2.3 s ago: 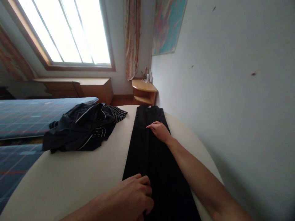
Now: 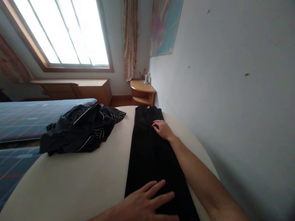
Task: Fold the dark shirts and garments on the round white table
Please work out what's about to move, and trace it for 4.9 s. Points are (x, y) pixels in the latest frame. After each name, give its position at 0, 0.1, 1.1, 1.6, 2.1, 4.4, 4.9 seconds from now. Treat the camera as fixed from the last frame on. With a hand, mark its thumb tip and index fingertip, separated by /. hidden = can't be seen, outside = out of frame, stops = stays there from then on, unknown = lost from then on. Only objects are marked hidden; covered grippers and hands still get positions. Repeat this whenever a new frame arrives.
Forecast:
black collared shirt: (153, 155) (153, 155) (153, 155) (153, 155) (153, 155) (151, 150) (153, 153)
left hand: outside/(178, 219) outside/(174, 219) (125, 160)/(130, 161) (123, 163)/(129, 164) (125, 162)/(128, 162) unknown
right hand: (154, 126)/(152, 127) (153, 125)/(151, 126) (148, 127)/(148, 126) (149, 127)/(148, 126) (148, 127)/(146, 126) (137, 113)/(137, 111) (149, 118)/(146, 119)

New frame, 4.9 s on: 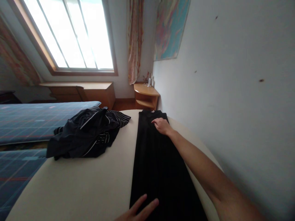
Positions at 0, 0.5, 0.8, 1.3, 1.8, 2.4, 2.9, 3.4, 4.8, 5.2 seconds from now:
black collared shirt: (159, 160) (160, 168) (161, 166) (160, 164) (160, 165) (161, 169) (160, 168) (159, 167) (158, 169) (159, 173)
right hand: (154, 123)/(151, 123) (158, 133)/(155, 131) (159, 134)/(156, 133) (157, 133)/(154, 131) (158, 133)/(155, 131) (154, 135)/(155, 137) (154, 138)/(154, 131) (156, 134)/(157, 135) (154, 138)/(153, 132) (151, 151)/(150, 140)

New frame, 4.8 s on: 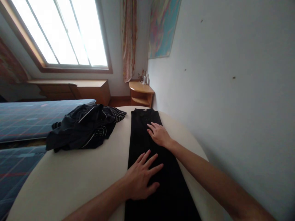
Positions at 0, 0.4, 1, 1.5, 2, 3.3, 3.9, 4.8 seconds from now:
black collared shirt: (151, 155) (153, 158) (149, 150) (149, 154) (149, 154) (149, 153) (148, 153) (148, 148)
left hand: (156, 187)/(164, 166) (150, 173)/(153, 160) (144, 167)/(145, 152) (145, 210)/(152, 177) outside/(154, 218) outside/(148, 210) (124, 210)/(139, 215) (135, 153)/(140, 148)
right hand: (148, 130)/(148, 124) (145, 140)/(145, 132) (144, 135)/(146, 128) (148, 174)/(148, 157) (156, 182)/(153, 184) (157, 212)/(152, 205) (174, 211)/(161, 207) (159, 152)/(157, 149)

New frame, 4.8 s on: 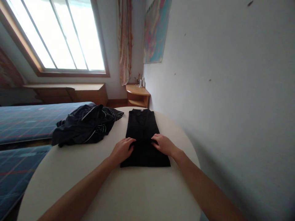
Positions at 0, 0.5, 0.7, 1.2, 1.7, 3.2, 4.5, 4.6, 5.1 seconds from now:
black collared shirt: (143, 140) (145, 164) (144, 155) (145, 158) (144, 170) (143, 157) (148, 141) (148, 140) (146, 142)
left hand: (132, 145)/(137, 141) (134, 164)/(137, 163) (132, 142)/(134, 140) (132, 146)/(135, 144) (129, 158)/(132, 157) (126, 127)/(126, 123) (142, 145)/(142, 133) (141, 144)/(142, 133) (147, 156)/(151, 146)
right hand: (153, 143)/(151, 141) (153, 163)/(151, 161) (150, 141)/(149, 138) (149, 146)/(148, 145) (150, 160)/(148, 157) (151, 124)/(152, 121) (164, 126)/(169, 128) (164, 126)/(169, 129) (161, 127)/(167, 131)

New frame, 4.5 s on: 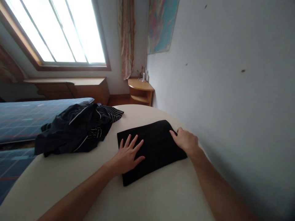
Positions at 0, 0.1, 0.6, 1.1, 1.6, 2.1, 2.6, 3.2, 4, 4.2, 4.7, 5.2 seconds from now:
black collared shirt: (151, 150) (151, 150) (149, 152) (149, 153) (150, 154) (150, 154) (154, 151) (149, 151) (141, 153) stops
left hand: (144, 156)/(144, 140) (142, 156)/(144, 141) (150, 176)/(156, 161) (148, 171)/(156, 153) (151, 166)/(155, 148) (144, 153)/(146, 138) (132, 136)/(135, 135) (124, 136)/(127, 133) (121, 133)/(124, 130) (124, 133)/(126, 129) (130, 136)/(130, 131) (129, 134)/(129, 132)
right hand: (171, 131)/(178, 134) (171, 131)/(177, 134) (168, 132)/(174, 136) (170, 133)/(173, 129) (171, 131)/(168, 126) (170, 130)/(166, 127) (175, 128)/(171, 124) (152, 125)/(149, 121) (124, 153)/(122, 145) (132, 150)/(128, 146) (134, 161)/(130, 155) (136, 171)/(139, 167)

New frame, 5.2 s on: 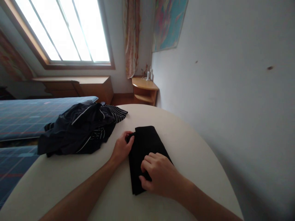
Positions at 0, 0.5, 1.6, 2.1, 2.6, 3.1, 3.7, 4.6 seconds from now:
black collared shirt: (147, 156) (148, 158) (148, 159) (156, 142) (175, 125) (181, 126) (186, 129) (184, 130)
left hand: (133, 136)/(133, 134) (132, 134)/(133, 134) (133, 136)/(139, 133) (133, 136)/(135, 130) (134, 141)/(137, 136) (134, 142)/(137, 136) (135, 142)/(138, 136) (92, 120)/(89, 112)
right hand: (140, 179)/(144, 174) (135, 184)/(134, 168) (132, 206)/(125, 164) (142, 169)/(138, 148) (167, 140)/(165, 130) (176, 140)/(174, 131) (169, 139)/(172, 127) (162, 141)/(158, 135)

